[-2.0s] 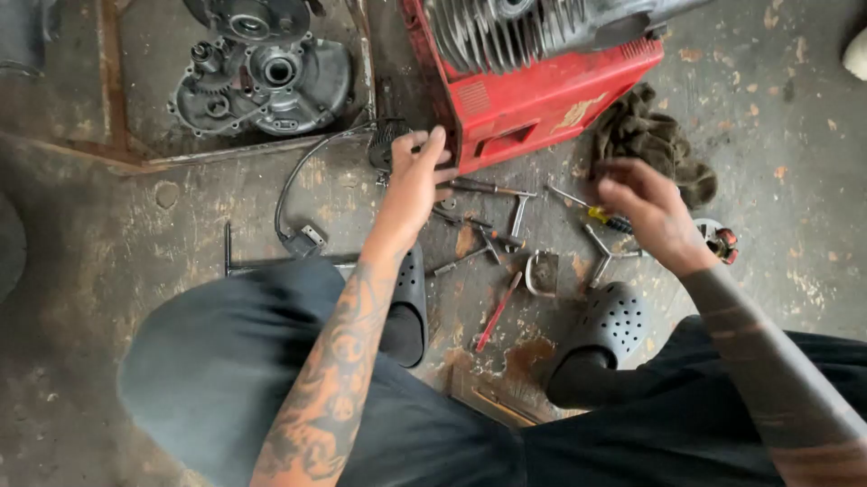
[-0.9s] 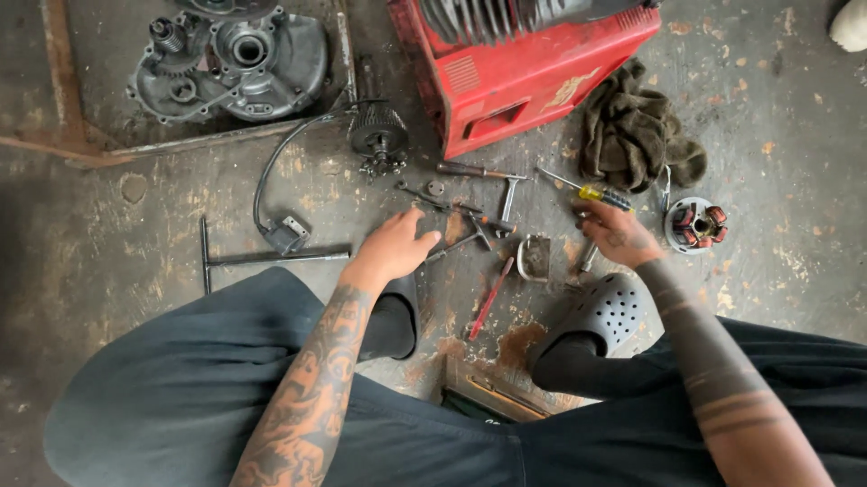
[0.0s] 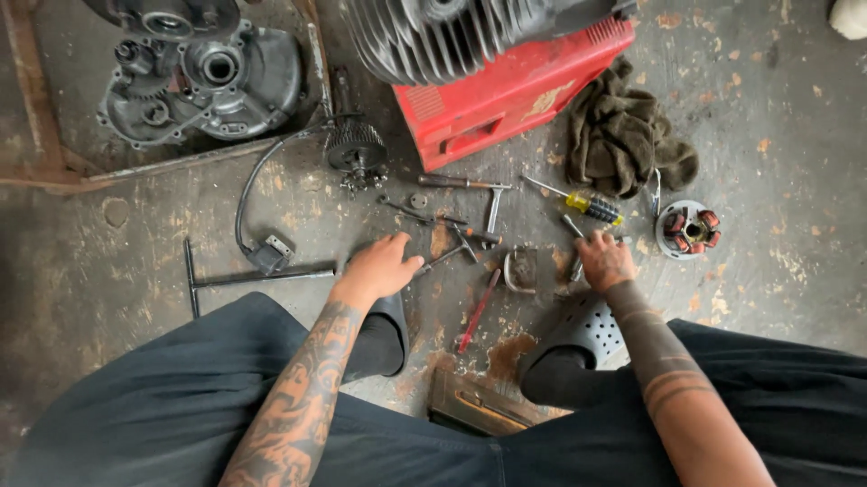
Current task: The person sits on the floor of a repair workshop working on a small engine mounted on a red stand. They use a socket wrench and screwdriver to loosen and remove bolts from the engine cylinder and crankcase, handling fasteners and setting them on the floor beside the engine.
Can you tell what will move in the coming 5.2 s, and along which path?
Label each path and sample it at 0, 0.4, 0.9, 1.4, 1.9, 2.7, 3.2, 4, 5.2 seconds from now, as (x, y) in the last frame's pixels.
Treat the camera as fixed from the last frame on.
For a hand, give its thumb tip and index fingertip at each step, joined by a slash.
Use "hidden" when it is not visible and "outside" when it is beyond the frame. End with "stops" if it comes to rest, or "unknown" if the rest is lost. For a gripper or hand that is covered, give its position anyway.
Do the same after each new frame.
Y-shaped metal socket wrench: (581, 245) (577, 243) (577, 223) (602, 255) (558, 233) (529, 184) (504, 212) (516, 196) (494, 221)
left hand: (416, 261)/(403, 244) (422, 259)/(409, 243) (468, 244)/(446, 218) (511, 118)/(524, 121) (535, 119)/(538, 105) (534, 109)/(539, 118) (530, 98)/(539, 98) (525, 110)/(525, 111) (539, 112)/(544, 104)
right hand: (591, 260)/(585, 247) (573, 255)/(573, 253) (566, 217)/(574, 204) (561, 184)/(575, 129) (521, 171)/(539, 113) (542, 127)/(541, 106) (534, 190)/(559, 125) (595, 121)/(541, 146) (568, 125)/(538, 140)

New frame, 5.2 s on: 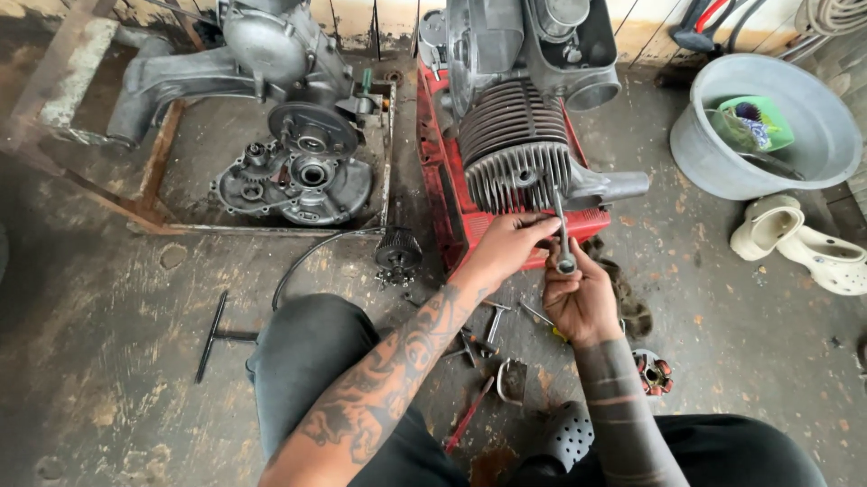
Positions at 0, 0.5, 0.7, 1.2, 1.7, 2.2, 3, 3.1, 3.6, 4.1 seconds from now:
Y-shaped metal socket wrench: (564, 243) (572, 240) (568, 238) (562, 235) (561, 236) (578, 272) (563, 303) (551, 304) (521, 305) (522, 296)
left hand: (565, 224)/(565, 224) (562, 224)/(563, 221) (561, 226)/(559, 223) (564, 222)/(563, 220) (561, 221)/(561, 219) (554, 258)/(554, 255) (396, 267)/(400, 270) (398, 300)/(394, 300) (405, 282)/(396, 286) (390, 313)/(384, 323)
right hand: (575, 239)/(559, 242) (561, 244)/(565, 245) (590, 237)/(553, 263) (595, 236)/(565, 248) (586, 234)/(564, 243) (597, 264)/(577, 280) (566, 298)/(559, 305) (553, 302)/(549, 306) (523, 302)/(518, 305) (526, 291)/(520, 295)

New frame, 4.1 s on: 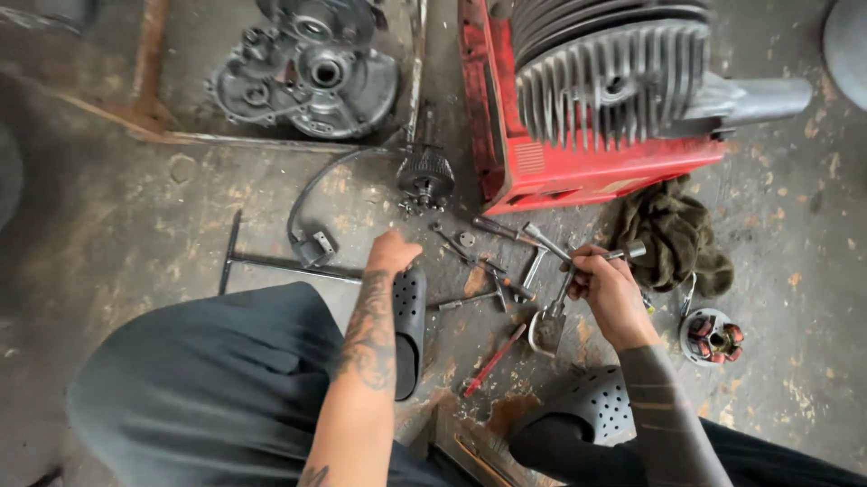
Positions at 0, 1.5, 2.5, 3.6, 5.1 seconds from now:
Y-shaped metal socket wrench: (573, 262) (700, 316) (578, 299) (554, 218) (546, 201)
left hand: (415, 254)/(407, 264) (618, 278)/(623, 245) (557, 231)/(561, 211) (545, 152)/(535, 135) (534, 156)/(530, 145)
right hand: (579, 258)/(571, 261) (678, 307)/(678, 283) (571, 310)/(568, 277) (544, 221)/(558, 190) (532, 205)/(545, 172)

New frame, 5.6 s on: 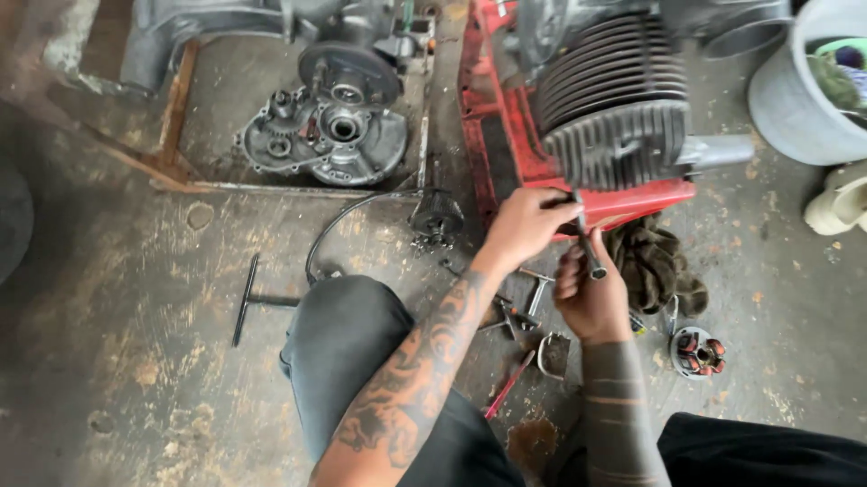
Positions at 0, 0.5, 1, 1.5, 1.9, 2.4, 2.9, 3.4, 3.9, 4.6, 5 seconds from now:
Y-shaped metal socket wrench: (587, 245) (587, 236) (592, 240) (592, 235) (591, 242) (587, 239) (585, 236) (587, 233) (580, 234) (577, 247) (565, 239)
left hand: (582, 212)/(575, 206) (586, 211)/(575, 207) (590, 210)/(579, 211) (592, 207)/(576, 203) (595, 212)/(579, 208) (599, 208)/(579, 204) (588, 206)/(585, 209) stops
right hand: (607, 226)/(582, 257) (597, 232)/(573, 253) (571, 248)/(581, 246) (568, 250)/(578, 254) (580, 253)/(575, 263) (608, 228)/(579, 248) (600, 239)/(580, 253) (596, 236)/(570, 251) (600, 237)/(577, 250) (595, 242)/(568, 246) (589, 223)/(561, 235)

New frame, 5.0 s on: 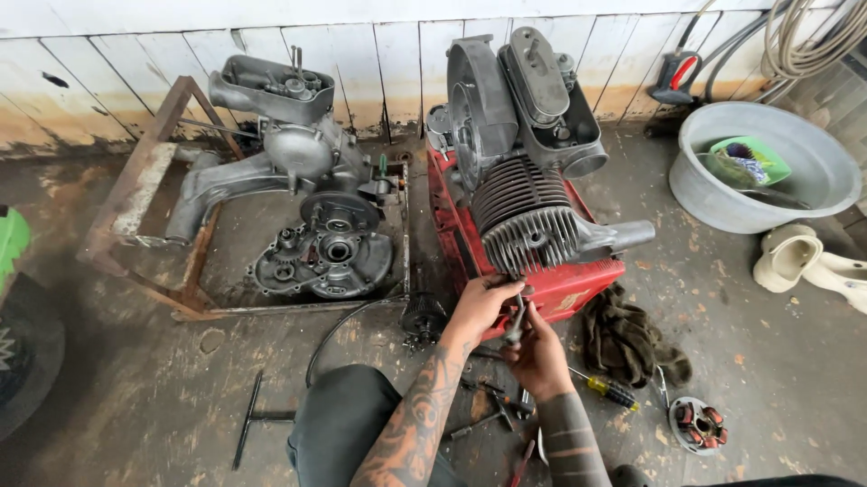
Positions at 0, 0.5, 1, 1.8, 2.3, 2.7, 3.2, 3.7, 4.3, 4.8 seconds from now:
right hand: (536, 299)/(517, 313) (542, 309)/(523, 314) (539, 306)/(522, 321) (528, 309)/(517, 323) (547, 300)/(532, 319) (506, 321)/(539, 305) (535, 310)/(532, 315) (541, 306)/(522, 316) (497, 319)/(516, 303) (512, 317)/(521, 299)

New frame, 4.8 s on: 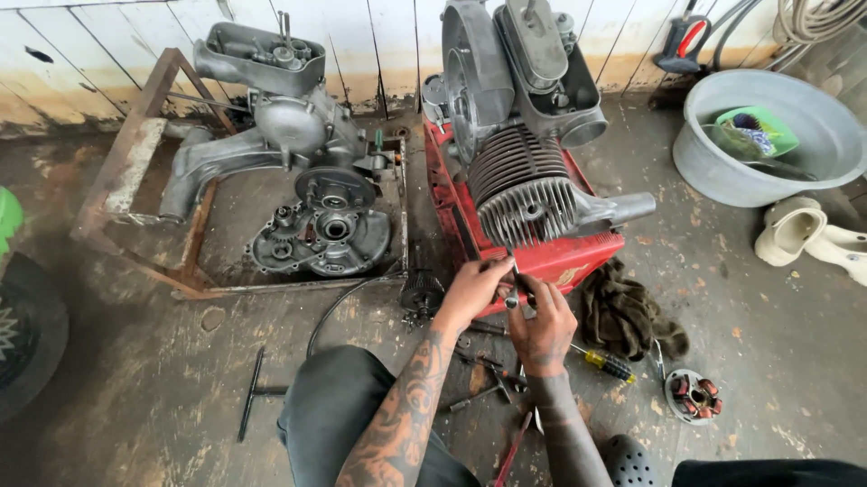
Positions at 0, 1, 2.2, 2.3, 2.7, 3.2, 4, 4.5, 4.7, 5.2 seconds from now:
Y-shaped metal socket wrench: (516, 283) (512, 282) (520, 279) (520, 289) (586, 272) (579, 267) (571, 242) (565, 268) (574, 265) (578, 264)
left hand: (516, 262)/(516, 276) (497, 217)/(484, 229) (509, 217)/(485, 230) (509, 214)/(481, 230) (514, 213)/(477, 236) (509, 217)/(481, 233) (504, 217)/(489, 229) (506, 215)/(490, 227) (513, 209)/(478, 230) (513, 213)/(493, 228)
right hand: (510, 293)/(520, 275) (502, 293)/(515, 279) (506, 276)/(506, 280) (511, 290)/(507, 292) (580, 273)/(582, 276) (577, 257)/(580, 257) (565, 243)/(560, 243) (577, 239)/(568, 247) (587, 235)/(567, 242) (544, 273)/(592, 239)

